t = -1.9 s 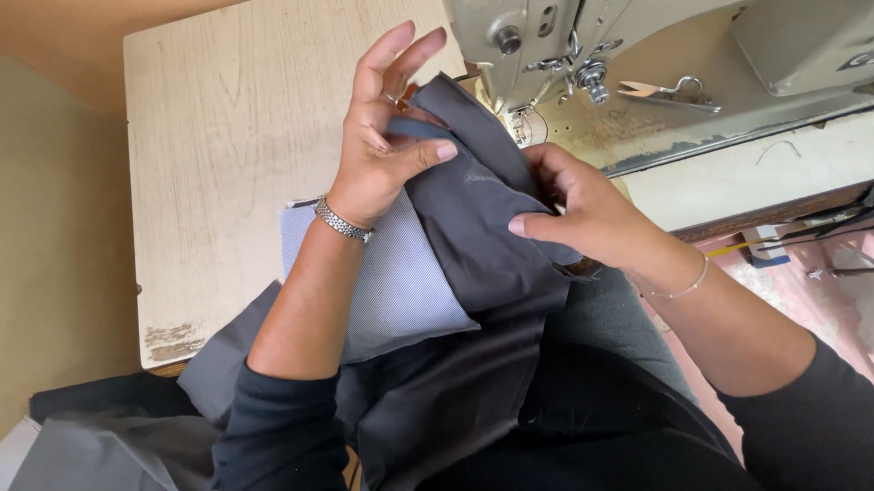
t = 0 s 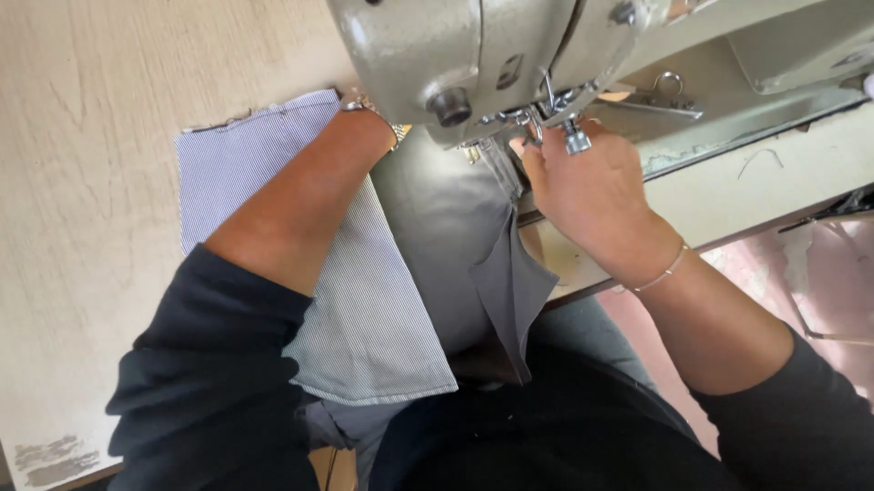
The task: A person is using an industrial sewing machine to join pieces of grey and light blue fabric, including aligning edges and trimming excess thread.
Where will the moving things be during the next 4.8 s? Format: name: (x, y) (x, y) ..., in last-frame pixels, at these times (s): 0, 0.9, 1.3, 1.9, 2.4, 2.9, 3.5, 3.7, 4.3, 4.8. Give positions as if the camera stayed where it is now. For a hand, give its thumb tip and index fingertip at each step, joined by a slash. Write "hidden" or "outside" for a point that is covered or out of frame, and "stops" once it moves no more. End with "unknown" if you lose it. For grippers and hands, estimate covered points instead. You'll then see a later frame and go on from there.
grey trouser piece with light blue striped pocket: (389, 252) (411, 289) (409, 312) (403, 299) (401, 294) (395, 294) (392, 294) (399, 296) (402, 296) (386, 297)
left hand: (424, 60)/outside (404, 289)/(372, 186) (470, 249)/(447, 190) (489, 276)/(479, 199) (496, 290)/(500, 214) (489, 288)/(492, 213) (491, 288)/(488, 214) (499, 288)/(483, 223) (474, 252)/(488, 236) (436, 236)/(443, 195)
right hand: (527, 148)/(544, 153) (564, 361)/(565, 352) (499, 240)/(520, 236) (514, 218)/(533, 190) (525, 234)/(538, 208) (517, 220)/(529, 189) (523, 219)/(543, 208) (537, 226)/(547, 196) (524, 175)/(508, 186) (493, 160)/(481, 153)

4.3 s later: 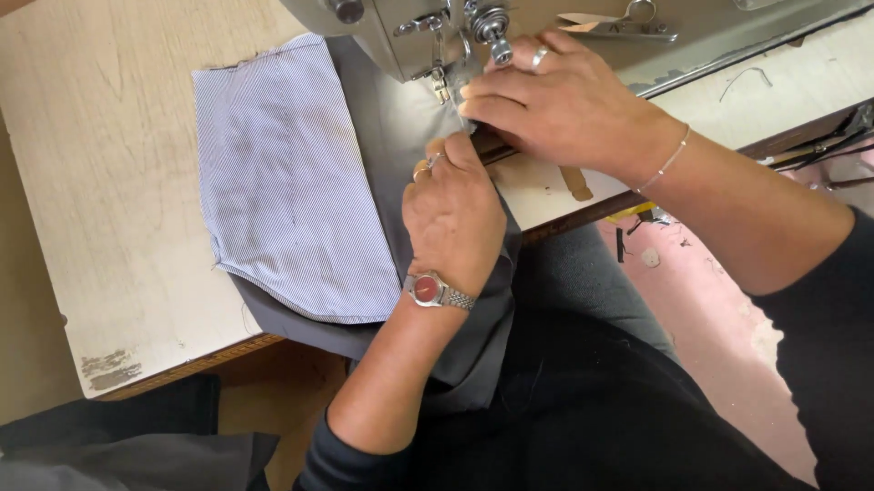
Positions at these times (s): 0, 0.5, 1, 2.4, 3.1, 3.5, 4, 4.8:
grey trouser piece with light blue striped pocket: (382, 218) (371, 222) (372, 216) (368, 220) (368, 217) (365, 220) stops
metal thread snips: (621, 26) (621, 26) (621, 26) (482, 153) (491, 109) (474, 108) (481, 112) (453, 123)
left hand: (450, 177)/(460, 160) (414, 164)/(416, 123) (438, 130)/(440, 127) (444, 133)/(453, 126) (440, 128)/(451, 129) (440, 143)/(441, 121) (426, 152)/(434, 120) (453, 169)/(440, 123)
right hand: (491, 97)/(473, 107) (464, 87)/(452, 82) (467, 93)/(454, 90) (468, 131)/(464, 127) (474, 109)/(482, 113) (467, 110)/(467, 103) (466, 124)/(472, 94) (451, 125)/(479, 112)

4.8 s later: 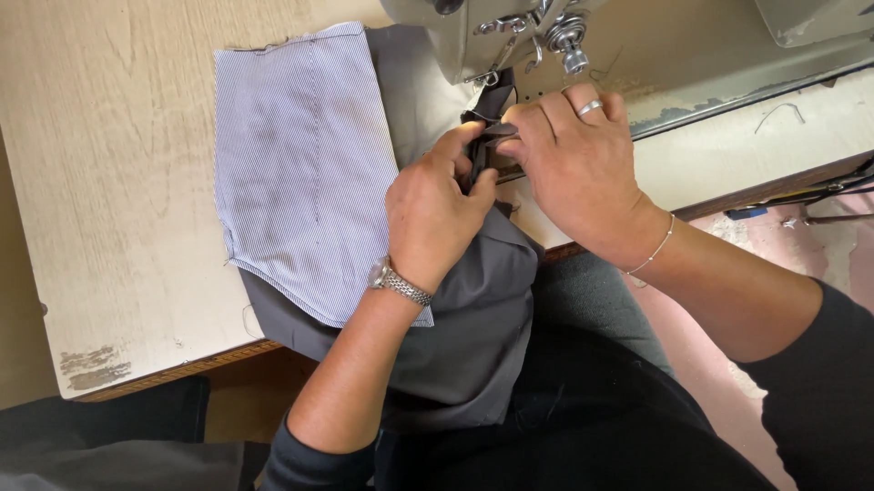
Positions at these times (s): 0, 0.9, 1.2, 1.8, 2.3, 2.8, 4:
grey trouser piece with light blue striped pocket: (389, 225) (386, 223) (387, 224) (393, 226) (388, 222) (388, 221) (421, 220)
metal thread snips: (501, 131) (504, 128) (497, 137) (530, 135) (530, 120) (523, 128) (685, 75)
left hand: (488, 177)/(478, 129) (458, 156)/(462, 149) (447, 144)/(452, 167) (498, 147)/(479, 138) (484, 140)/(485, 129) (479, 135)/(482, 137) (583, 179)/(531, 168)
right hand: (494, 132)/(524, 122) (497, 133)/(523, 121) (506, 123)/(524, 127) (519, 137)/(513, 124) (507, 128)/(513, 115) (514, 127)/(513, 119) (522, 287)/(513, 278)

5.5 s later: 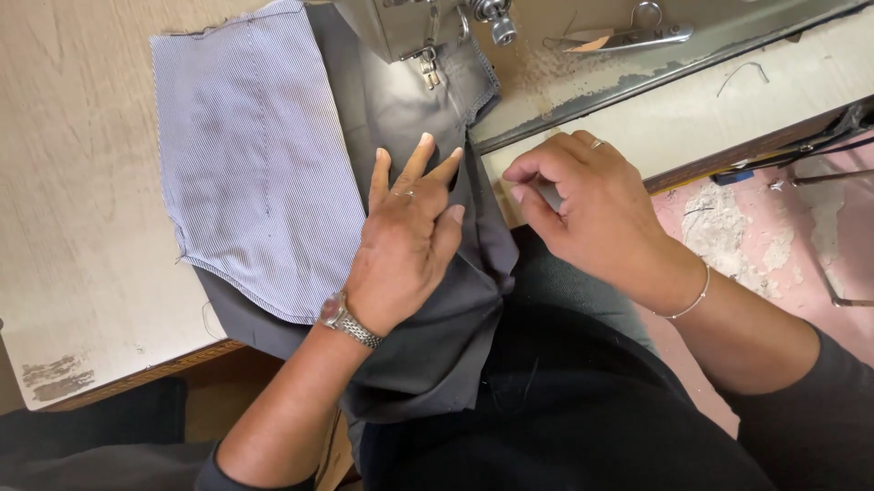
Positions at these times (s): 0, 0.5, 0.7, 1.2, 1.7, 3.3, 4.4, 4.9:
grey trouser piece with light blue striped pocket: (355, 211) (354, 218) (354, 215) (358, 220) (356, 220) (243, 305) (232, 327) (219, 336)
metal thread snips: (625, 38) (625, 38) (625, 38) (625, 38) (625, 38) (625, 38) (620, 4) (341, 324)
left hand: (455, 209)/(440, 225) (447, 204)/(431, 218) (461, 212)/(439, 228) (453, 207)/(443, 224) (417, 121)/(383, 101) (193, 284)/(228, 261) (302, 345)/(279, 327) (286, 328)/(291, 324)
right hand: (521, 186)/(516, 176) (470, 149)/(468, 129) (493, 176)/(495, 140) (510, 206)/(476, 187) (486, 179)/(476, 149) (319, 363)/(330, 352) (643, 29)/(620, 18) (270, 320)/(270, 304)

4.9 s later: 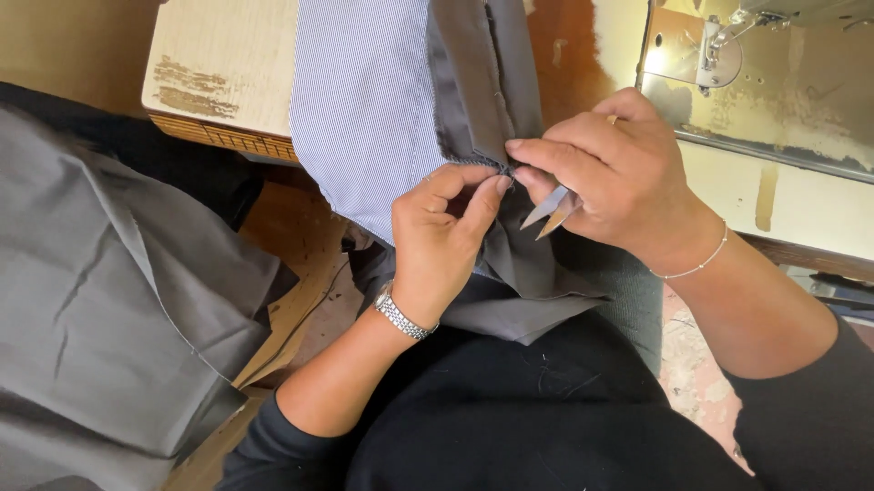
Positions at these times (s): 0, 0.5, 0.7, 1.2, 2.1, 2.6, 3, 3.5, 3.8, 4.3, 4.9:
metal thread snips: (557, 209) (581, 142) (586, 138) (602, 160) (571, 161) (597, 182) (592, 143) (604, 179) (576, 203) (602, 170) (600, 184)
left hand: (503, 183)/(504, 182) (501, 179)/(498, 180) (471, 172)/(469, 162) (442, 170)/(413, 216) (396, 132)/(405, 207) (506, 182)/(479, 189) (501, 179)/(457, 131) (493, 164)/(508, 132) (506, 164)/(512, 137) (516, 154)/(520, 145) (514, 153)/(517, 142)
right hand: (525, 161)/(521, 149) (529, 155)/(529, 162) (530, 152)/(531, 160) (550, 152)/(551, 160) (516, 176)/(522, 144) (539, 158)/(540, 143) (534, 153)/(537, 165) (530, 177)/(556, 170) (534, 199)/(543, 198) (528, 180)/(541, 190) (525, 195)/(536, 198)

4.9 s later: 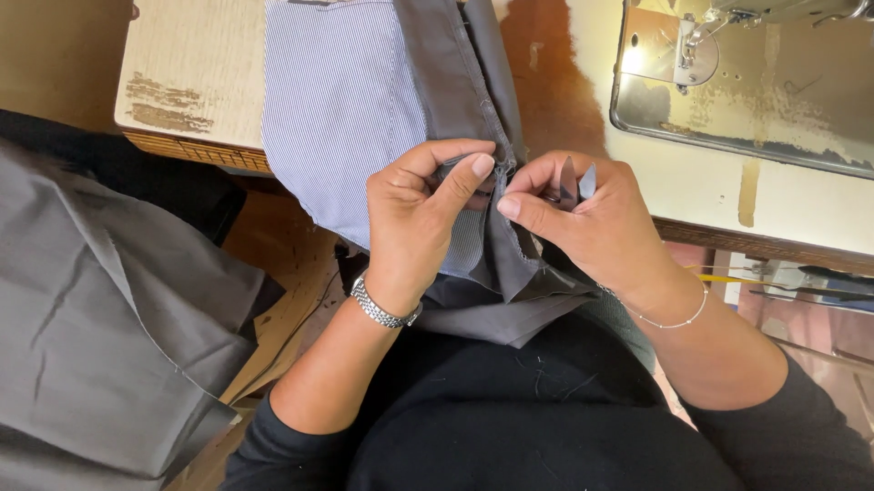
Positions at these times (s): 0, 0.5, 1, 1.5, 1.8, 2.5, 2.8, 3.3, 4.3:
grey trouser piece with light blue striped pocket: (421, 150) (425, 148) (426, 148) (425, 149) (422, 151) (403, 153) (405, 157) (404, 159) (401, 164)
metal thread snips: (576, 187) (592, 158) (602, 148) (599, 146) (600, 172) (526, 248) (520, 247) (526, 259) (529, 217)
left hand: (488, 160)/(490, 148) (505, 166)/(503, 146) (524, 174)/(503, 102) (506, 175)/(501, 119) (487, 180)/(505, 149) (433, 182)/(422, 175) (450, 191)/(437, 186) (443, 194)/(453, 202) (476, 186)/(472, 201)
right hand: (502, 200)/(514, 204) (523, 177)/(536, 185) (539, 184)/(544, 180) (546, 183)/(551, 176) (527, 189)/(534, 179) (486, 244)/(478, 237) (485, 226)/(477, 206) (486, 229)/(489, 203) (479, 206)/(496, 221)

